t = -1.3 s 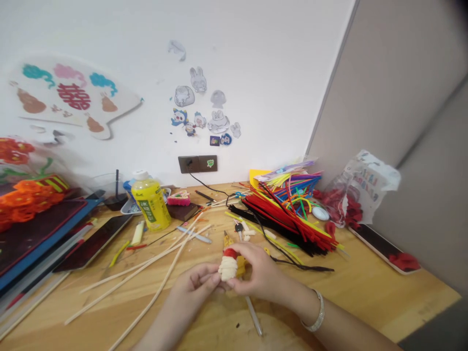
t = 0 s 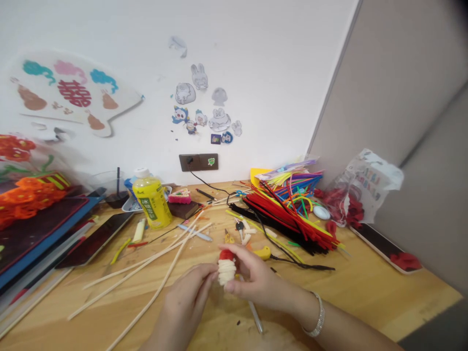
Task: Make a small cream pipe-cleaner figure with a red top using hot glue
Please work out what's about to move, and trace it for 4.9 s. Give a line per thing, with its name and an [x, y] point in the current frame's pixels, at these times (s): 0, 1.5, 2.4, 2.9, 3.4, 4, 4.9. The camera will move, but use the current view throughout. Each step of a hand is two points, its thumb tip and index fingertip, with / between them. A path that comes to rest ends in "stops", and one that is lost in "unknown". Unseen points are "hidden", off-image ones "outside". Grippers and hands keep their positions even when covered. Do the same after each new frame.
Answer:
cream pipe-cleaner figure with red top: [227, 268] [228, 276] [228, 279] [226, 276] [224, 278] [221, 274] [230, 305]
left hand: [215, 275]/[220, 272] [214, 278]/[220, 283] [222, 286]/[229, 291] [227, 281]/[215, 274] [233, 285]/[235, 273] [233, 282]/[232, 276] [235, 318]/[233, 339]
right hand: [224, 293]/[218, 249] [223, 292]/[211, 264] [214, 307]/[207, 262] [215, 309]/[207, 266] [221, 310]/[209, 265] [221, 282]/[211, 263] [237, 315]/[215, 296]

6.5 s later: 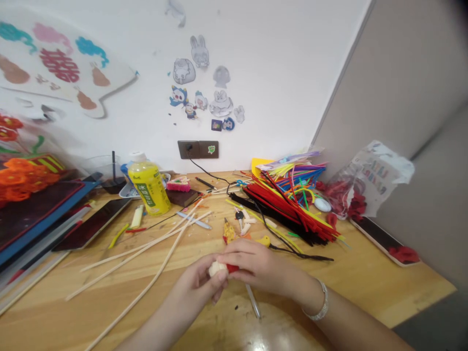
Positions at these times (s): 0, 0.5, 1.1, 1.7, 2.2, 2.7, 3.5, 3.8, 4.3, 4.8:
cream pipe-cleaner figure with red top: [222, 269] [222, 273] [221, 268] [222, 262] [222, 262] [224, 259] [223, 261] [223, 261] [223, 262] [222, 279]
left hand: [235, 270]/[232, 274] [233, 273]/[234, 277] [234, 269]/[237, 263] [222, 260]/[228, 274] [226, 260]/[228, 272] [226, 258]/[234, 261] [227, 259]/[228, 268] [226, 262]/[227, 268] [225, 255]/[230, 267] [228, 264]/[233, 279]
right hand: [227, 276]/[214, 265] [227, 280]/[216, 270] [222, 276]/[214, 263] [224, 265]/[214, 259] [225, 267]/[214, 258] [224, 267]/[215, 255] [224, 267]/[214, 259] [224, 267]/[214, 257] [222, 276]/[213, 251] [224, 296]/[213, 271]

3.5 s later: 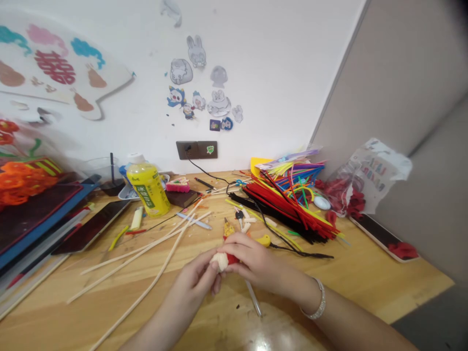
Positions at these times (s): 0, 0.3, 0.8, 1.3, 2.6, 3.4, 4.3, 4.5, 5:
cream pipe-cleaner figure with red top: [224, 260] [223, 261] [223, 261] [224, 278] [225, 274] [224, 273] [229, 263] [224, 259] [224, 251]
left hand: [228, 259]/[228, 267] [227, 261]/[228, 268] [226, 255]/[231, 266] [229, 264]/[234, 279] [235, 266]/[230, 282] [228, 265]/[226, 288] [234, 266]/[237, 273] [236, 270]/[231, 257] [232, 262]/[229, 249]
right hand: [225, 267]/[214, 259] [225, 266]/[215, 257] [223, 275]/[214, 250] [225, 296]/[214, 271] [222, 282]/[217, 272] [229, 285]/[218, 270] [236, 256]/[225, 260] [230, 261]/[220, 248] [228, 251]/[224, 244]

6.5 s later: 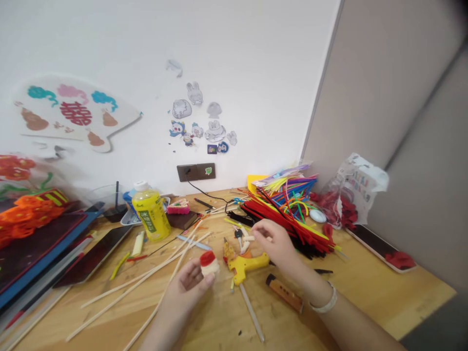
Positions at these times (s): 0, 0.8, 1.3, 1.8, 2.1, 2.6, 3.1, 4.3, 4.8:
cream pipe-cleaner figure with red top: [209, 264] [199, 272] [205, 276] [217, 278] [219, 281] [218, 279] [212, 274] [217, 286] [215, 284]
orange lighter with black top: [285, 293] [260, 265] [238, 277] [245, 276] [246, 277] [244, 270] [246, 255] [243, 289] [243, 293]
left hand: [217, 271]/[212, 260] [212, 265]/[204, 263] [217, 270]/[212, 265] [222, 278]/[218, 265] [229, 280]/[227, 273] [228, 284]/[221, 271] [219, 282]/[210, 264] [224, 289]/[227, 277] [221, 284]/[221, 271]
right hand: [253, 232]/[249, 234] [260, 268]/[255, 268] [233, 284]/[226, 282] [226, 281]/[221, 271] [230, 278]/[224, 275] [229, 275]/[226, 267] [238, 258]/[231, 251] [229, 292]/[218, 275] [229, 293]/[219, 274]

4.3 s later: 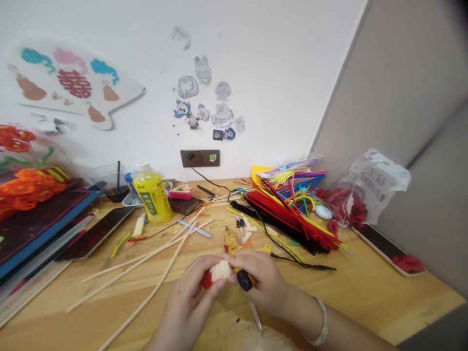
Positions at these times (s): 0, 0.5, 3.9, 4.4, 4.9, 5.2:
cream pipe-cleaner figure with red top: [217, 274] [216, 272] [198, 244] [206, 248] [217, 252] [219, 244]
orange lighter with black top: [246, 281] [247, 286] [276, 280] stops
left hand: [224, 277]/[228, 265] [221, 272]/[222, 260] [198, 237]/[204, 231] [203, 250]/[205, 236] [218, 254]/[211, 238] [186, 230]/[186, 238]

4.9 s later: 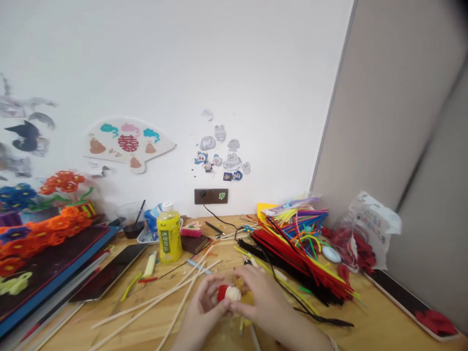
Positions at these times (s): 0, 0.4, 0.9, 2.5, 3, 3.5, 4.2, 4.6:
cream pipe-cleaner figure with red top: [230, 294] [231, 285] [235, 276] hidden [214, 288] stops
left hand: [231, 296]/[223, 279] [204, 267]/[201, 276] [211, 268]/[207, 264] unknown
right hand: [233, 307]/[231, 281] [235, 292]/[235, 285] [241, 278]/[242, 277] [312, 239]/[313, 235] [285, 222]/[285, 216] [271, 218]/[271, 214] [277, 218]/[278, 213] [280, 213]/[279, 209]

